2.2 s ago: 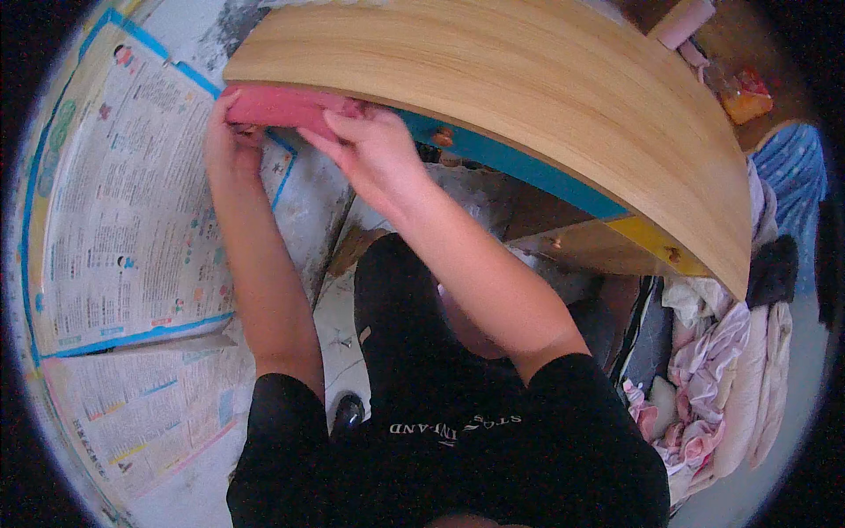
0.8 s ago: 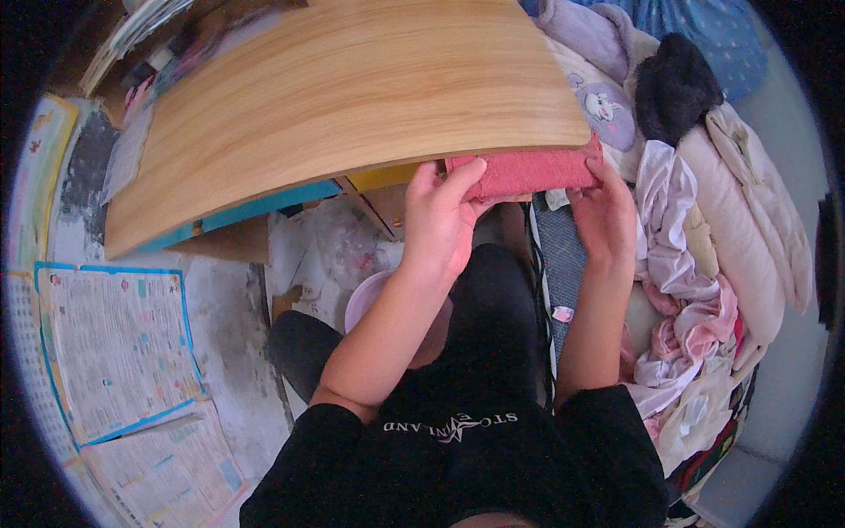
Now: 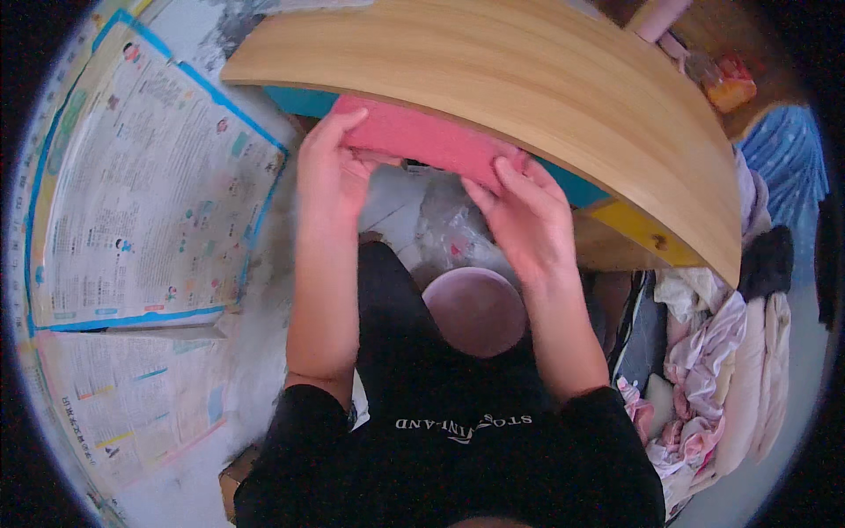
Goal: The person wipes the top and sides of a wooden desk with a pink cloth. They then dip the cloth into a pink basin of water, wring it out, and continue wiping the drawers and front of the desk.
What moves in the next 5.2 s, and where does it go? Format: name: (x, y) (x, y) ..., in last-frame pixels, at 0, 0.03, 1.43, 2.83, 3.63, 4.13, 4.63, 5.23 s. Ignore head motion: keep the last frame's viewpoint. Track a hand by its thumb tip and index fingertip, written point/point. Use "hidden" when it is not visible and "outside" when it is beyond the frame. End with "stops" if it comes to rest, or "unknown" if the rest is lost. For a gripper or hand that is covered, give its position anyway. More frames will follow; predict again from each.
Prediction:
pink cloth: (425, 137) (409, 131) (657, 255) (542, 66) (264, 55) (686, 157) (722, 147) (710, 132)
left hand: (356, 111)/(365, 96) (340, 106)/(349, 93) (639, 221)/(629, 195) (325, 165)/(309, 135) (354, 153)/(337, 124) (453, 114)/(448, 67) (472, 109)/(461, 63) (464, 113)/(453, 65)
right hand: (509, 160)/(494, 137) (490, 151)/(475, 128) (695, 270)/(692, 258) (552, 90)/(555, 58) (263, 85)/(274, 70) (680, 174)/(694, 153) (718, 139)/(728, 129) (702, 114)/(707, 104)

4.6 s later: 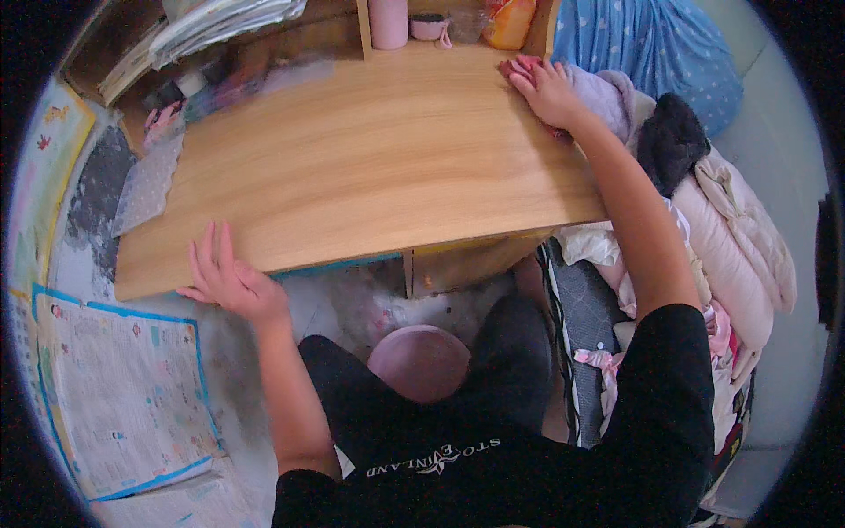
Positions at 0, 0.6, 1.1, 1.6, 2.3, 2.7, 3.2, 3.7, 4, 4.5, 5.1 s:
pink cloth: (531, 79) (509, 75) (537, 122) (533, 116) (299, 176) (569, 151) (235, 204) (381, 136) (177, 239) (289, 173) (124, 270)
left hand: (238, 262)/(223, 222) (235, 267)/(219, 228) (231, 276)/(213, 234) (229, 270)/(212, 229) (230, 258)/(214, 221) (243, 257)/(222, 220) (213, 292)/(178, 265) (223, 312)/(173, 299) (249, 297)/(203, 276) (222, 309)/(183, 294) (219, 307)/(183, 286)
right hand: (520, 75)/(528, 57) (488, 66)/(494, 51) (527, 114)/(522, 90) (527, 115)/(519, 86) (297, 219)/(281, 182) (559, 152)/(563, 119) (247, 240)/(224, 205) (372, 153)/(361, 124) (191, 265)/(174, 236) (312, 198)/(279, 166) (130, 276)/(113, 261)

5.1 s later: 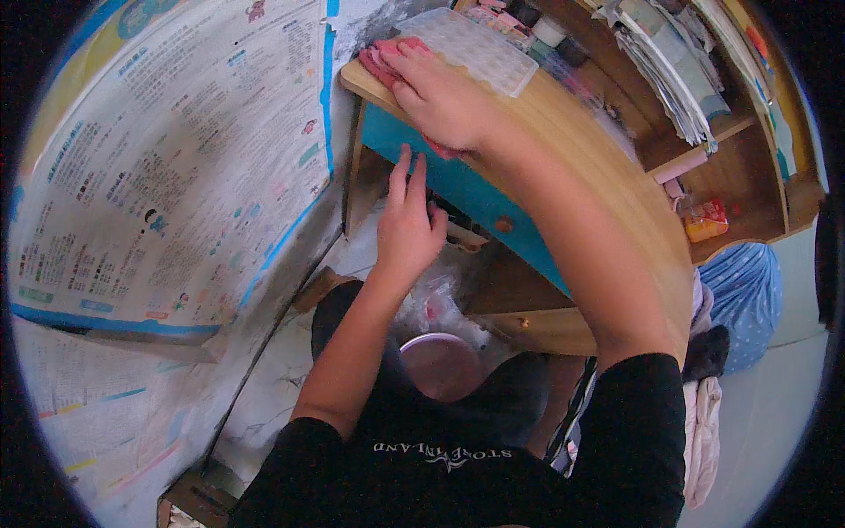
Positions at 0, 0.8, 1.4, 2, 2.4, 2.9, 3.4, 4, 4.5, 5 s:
pink cloth: (393, 71) (499, 127) (548, 101) (537, 100) (549, 105) (546, 109) (598, 158) (559, 148) (388, 76) (608, 215)
left hand: (428, 207)/(421, 156) (421, 203)/(413, 158) (473, 135)/(480, 99) (478, 94)/(499, 72) (477, 91)/(504, 69) (467, 81)/(497, 65) (468, 77)/(494, 62) (447, 45)/(473, 35) (354, 196)/(366, 167) (461, 189)/(473, 159)
right hand: (398, 84)/(387, 48) (503, 164)/(489, 119) (539, 92)/(541, 70) (531, 101)/(534, 80) (544, 99)/(550, 82) (541, 111)/(547, 90) (595, 170)/(597, 140) (550, 176)/(550, 136) (374, 96)/(364, 66) (596, 235)/(596, 198)

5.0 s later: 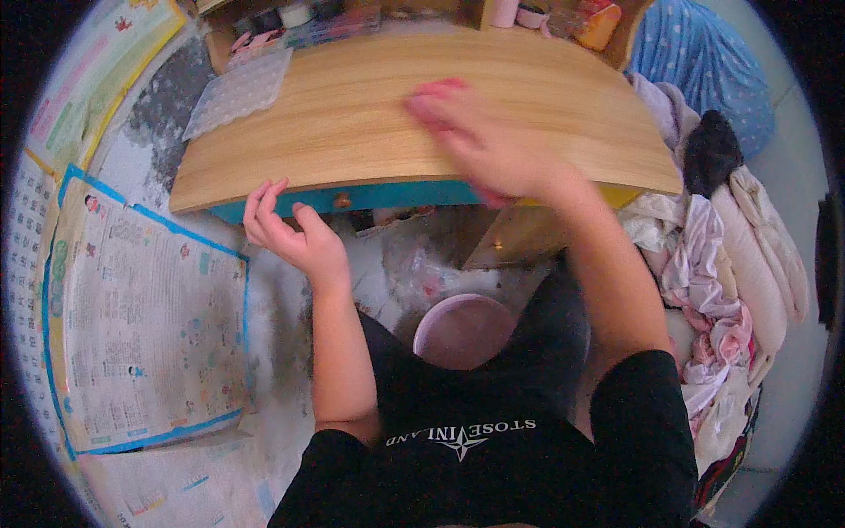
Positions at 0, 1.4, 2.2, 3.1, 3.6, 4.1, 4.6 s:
pink cloth: (442, 108) (599, 126) (504, 110) (208, 154) (403, 114) (534, 76) (534, 69)
left hand: (293, 205)/(277, 181) (388, 182)/(359, 136) (323, 227)/(279, 201) (295, 262)/(267, 232) (281, 219)/(267, 196) (366, 144)/(358, 112) (363, 145)/(361, 125)
right hand: (441, 136)/(419, 104) (579, 148)/(588, 115) (499, 134)/(495, 102) (198, 172)/(193, 151) (419, 155)/(395, 115) (521, 63)/(517, 42) (519, 54)/(516, 33)

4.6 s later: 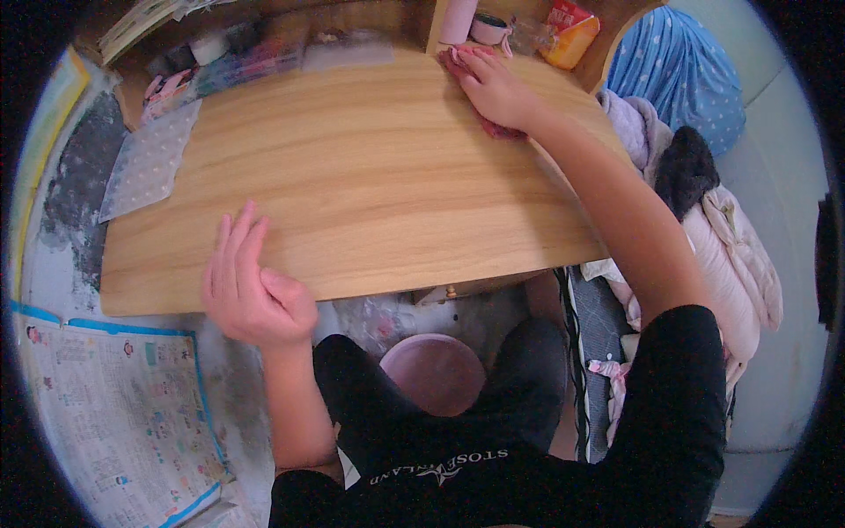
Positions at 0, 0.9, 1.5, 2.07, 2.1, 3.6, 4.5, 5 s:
pink cloth: (478, 92) (465, 66) (468, 71) (393, 154) (413, 151) (552, 92) (544, 100) (529, 95)
left hand: (262, 258)/(261, 218) (257, 261)/(256, 215) (259, 258)/(259, 211) (257, 255)/(242, 208) (255, 255)/(237, 209) (303, 263)/(289, 200) (307, 265)/(296, 203) (306, 267)/(292, 207)
right hand: (460, 76)/(457, 49) (451, 58)/(438, 36) (445, 57)/(444, 37) (407, 186)/(379, 145) (419, 182)/(391, 142) (539, 73)/(532, 56) (531, 82)/(524, 63) (516, 78)/(512, 58)

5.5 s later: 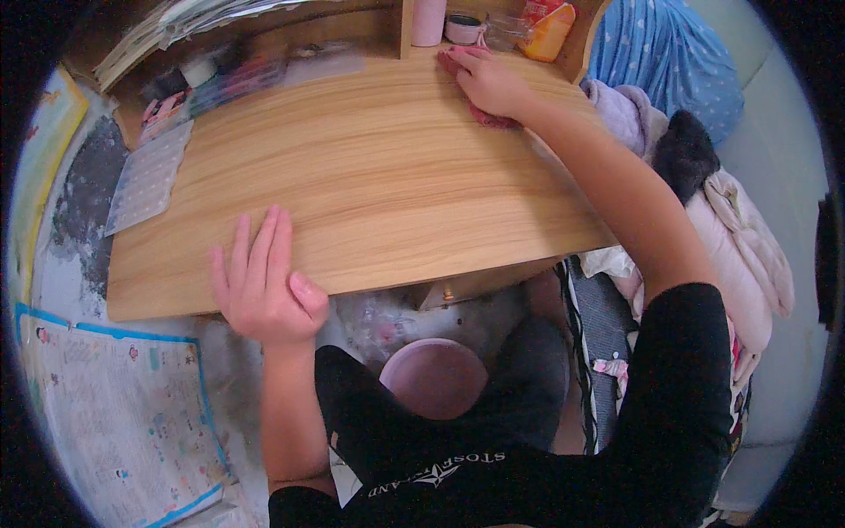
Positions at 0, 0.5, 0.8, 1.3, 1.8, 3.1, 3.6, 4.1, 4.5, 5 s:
pink cloth: (473, 87) (452, 88) (394, 117) (608, 178) (287, 210) (163, 295) (297, 290) (577, 265) (605, 271) (539, 316)
left hand: (292, 266)/(284, 214) (294, 263)/(289, 211) (282, 262)/(277, 211) (281, 253)/(281, 210) (213, 325)/(185, 289) (239, 365)/(222, 346) (258, 341)/(242, 316) (295, 315)/(254, 293) (294, 298)/(246, 284) (306, 308)/(261, 282)
right hand: (456, 70)/(447, 50) (433, 77)/(426, 56) (390, 148)/(369, 119) (604, 189)/(596, 151) (287, 258)/(269, 205) (181, 316)/(150, 308) (294, 324)/(253, 303) (584, 273)/(590, 245) (632, 252)/(631, 228) (563, 280)/(545, 246)

